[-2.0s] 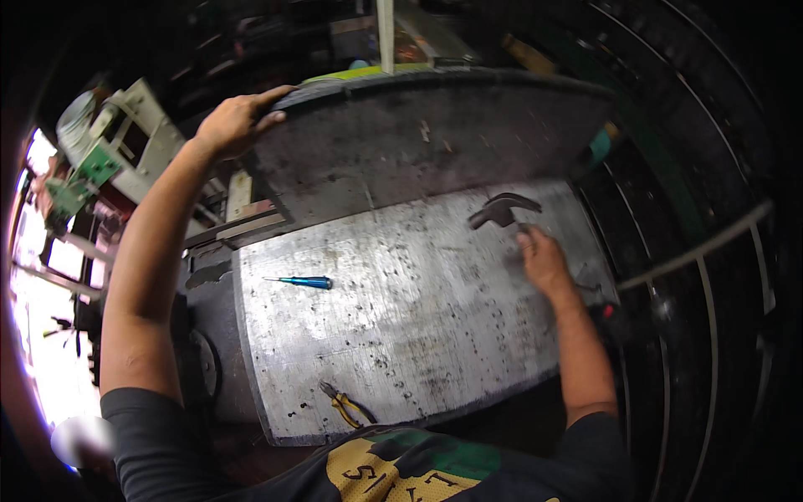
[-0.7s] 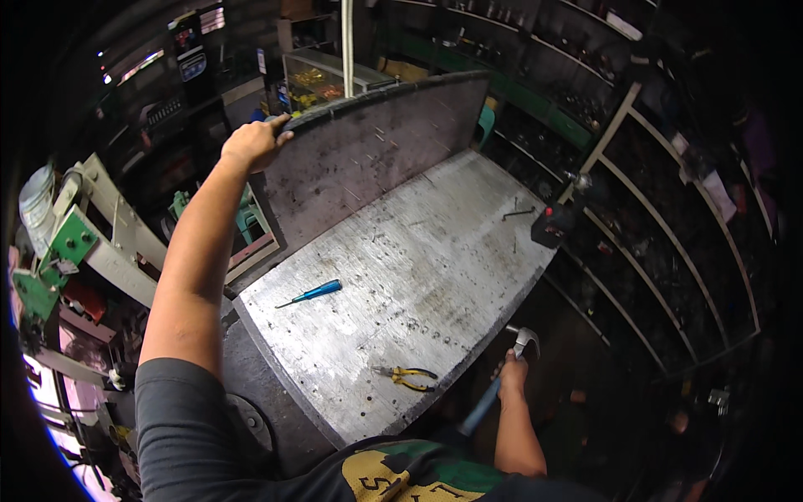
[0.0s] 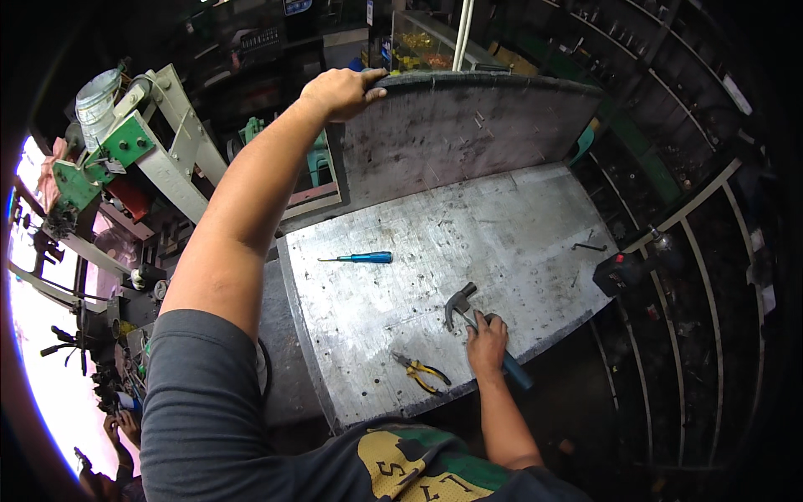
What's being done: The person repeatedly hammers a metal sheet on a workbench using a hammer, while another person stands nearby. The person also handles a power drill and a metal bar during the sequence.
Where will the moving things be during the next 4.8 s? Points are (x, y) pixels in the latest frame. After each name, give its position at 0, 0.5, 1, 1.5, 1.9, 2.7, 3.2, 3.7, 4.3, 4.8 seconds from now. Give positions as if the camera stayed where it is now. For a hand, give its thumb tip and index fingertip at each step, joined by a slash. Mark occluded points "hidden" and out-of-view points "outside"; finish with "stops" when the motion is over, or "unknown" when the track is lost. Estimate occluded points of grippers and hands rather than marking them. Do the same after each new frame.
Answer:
right hand: (472, 330)/(478, 314) (464, 328)/(473, 311) (462, 327)/(471, 310) (460, 328)/(470, 310) (461, 328)/(470, 311) (461, 329)/(472, 311) (498, 298)/(503, 285) (481, 294)/(480, 277) (477, 384)/(478, 374) (481, 394)/(482, 385)

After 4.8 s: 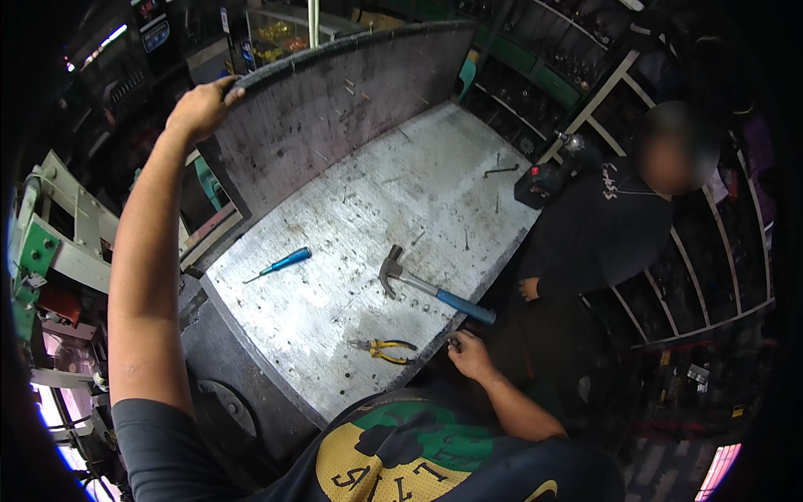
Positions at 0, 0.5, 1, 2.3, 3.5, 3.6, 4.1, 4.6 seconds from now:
left hand: (243, 90)/(232, 77) (240, 105)/(231, 67) (433, 322)/(441, 296) (339, 445)/(335, 442) (329, 412)/(322, 419) (330, 412)/(322, 417) (298, 410)/(292, 417) (299, 402)/(294, 409)
right hand: (451, 346)/(449, 337) (448, 339)/(447, 330) (429, 306)/(427, 303) (388, 417)/(387, 406) (411, 369)/(411, 374) (404, 366)/(404, 374) (364, 357)/(373, 351) (326, 317)/(329, 313)

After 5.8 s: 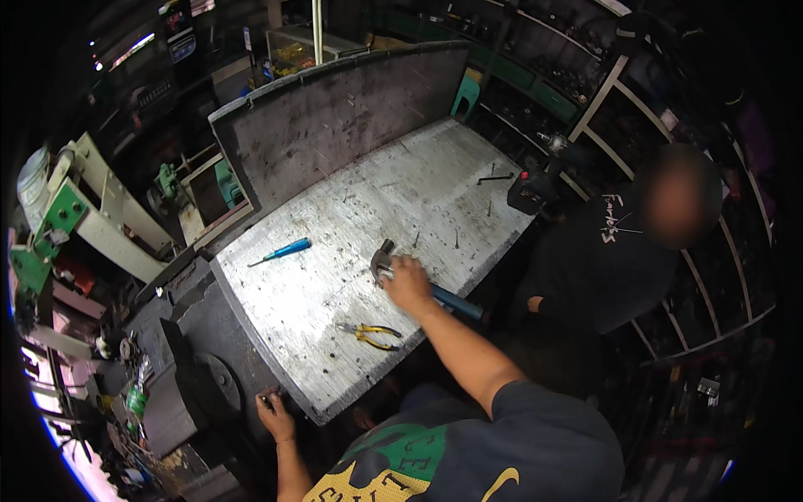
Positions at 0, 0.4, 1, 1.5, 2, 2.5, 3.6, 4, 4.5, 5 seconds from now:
claw hammer with blue handle: (424, 287) (421, 276) (460, 359) (440, 354) (450, 360) (511, 369) (541, 426) (553, 414) (548, 408) (557, 392)
left hand: (279, 391)/(274, 392) (300, 398)/(293, 406) (289, 402)/(272, 406) (292, 401)/(277, 406) (292, 402)/(277, 410) (401, 481)/(385, 489) outside outside (444, 481)/(439, 489) (439, 490)/(442, 496)
right hand: (382, 279)/(391, 265) (409, 278)/(416, 266) (451, 382)/(447, 370) (433, 382)/(429, 364) (434, 380)/(436, 364) (504, 379)/(507, 371) (533, 434)/(536, 430) (545, 425)/(550, 418) (537, 416)/(544, 412) (548, 404)/(549, 395)

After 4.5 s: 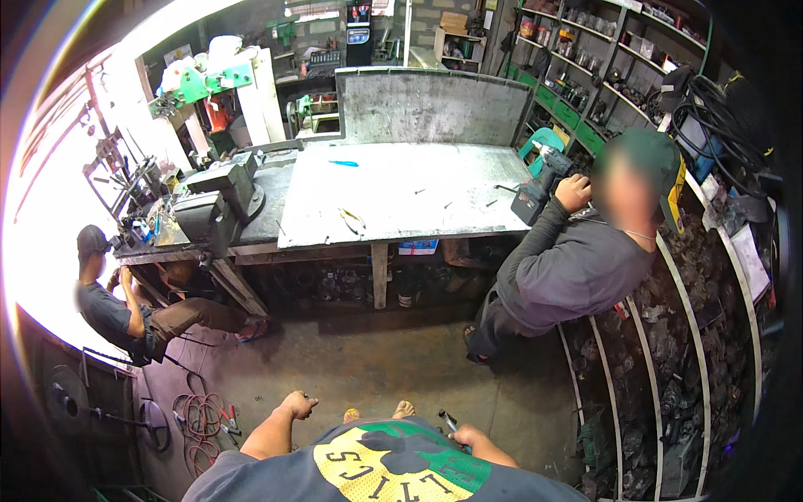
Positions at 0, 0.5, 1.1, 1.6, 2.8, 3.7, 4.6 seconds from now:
claw hammer with blue handle: (460, 433) (485, 434) (441, 277) (437, 202) (424, 175) stops
left hand: (317, 403)/(309, 409) (306, 405)/(304, 417) (325, 286)/(325, 291) (309, 282)/(313, 289) (275, 269)/(291, 264) (278, 267)/(292, 263) (272, 210)/(266, 213)
right hand: (447, 437)/(458, 441) (469, 440)/(479, 437) (434, 287)/(441, 279) (437, 210)/(441, 207) (355, 81)/(370, 71) stops

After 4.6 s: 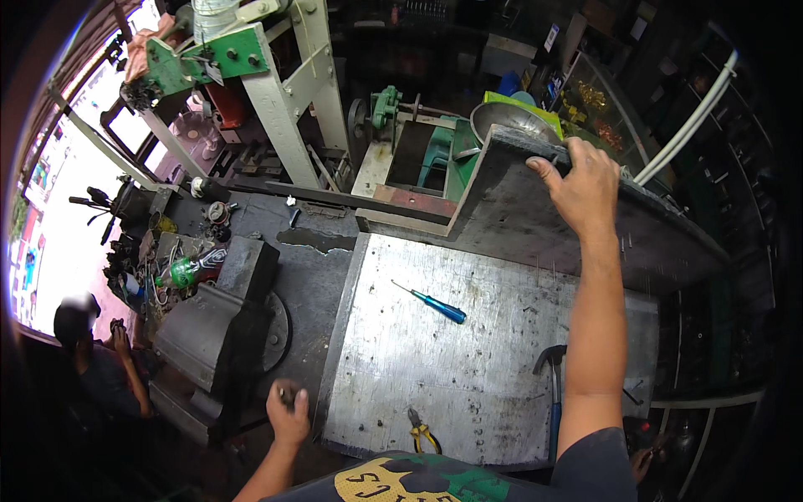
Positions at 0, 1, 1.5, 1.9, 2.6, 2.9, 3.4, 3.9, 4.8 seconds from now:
left hand: (301, 389)/(293, 385) (354, 237)/(348, 243) (351, 243)/(347, 237) (363, 228)/(358, 228) (353, 222)/(341, 216) (355, 222)/(344, 214) (365, 220)/(354, 219) (360, 216)/(356, 215) (398, 213)/(389, 169)
right hand: (531, 162)/(567, 148) (693, 267)/(689, 234) (660, 232)/(672, 196) (553, 178)/(606, 165) (516, 168)/(565, 160) (517, 165)/(566, 159) (522, 168)/(570, 157) (523, 162)/(573, 156) (514, 157)/(543, 138)

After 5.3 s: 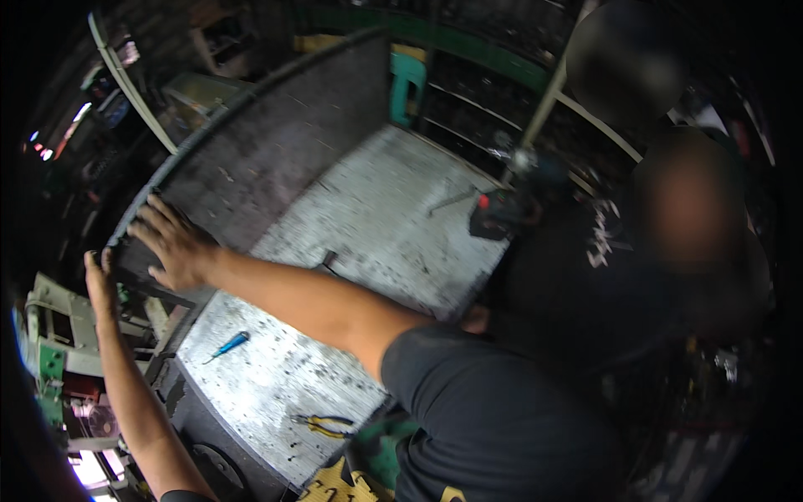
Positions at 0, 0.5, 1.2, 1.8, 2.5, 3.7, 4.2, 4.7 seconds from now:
claw hammer with blue handle: (351, 276) (372, 298) (413, 334) (440, 431) (440, 483) (417, 424) (409, 433) (396, 453)
left hand: (105, 250)/(91, 248) (109, 227)/(93, 223) (111, 229)/(101, 232) (120, 218)/(105, 211) (128, 220)/(111, 208) stops
right hand: (159, 276)/(143, 233) (382, 326)/(388, 308) (410, 352)/(409, 340) (451, 421)/(439, 422) (445, 469)/(440, 469) (422, 411)/(413, 415) (414, 422)/(405, 425) (400, 443)/(391, 447)

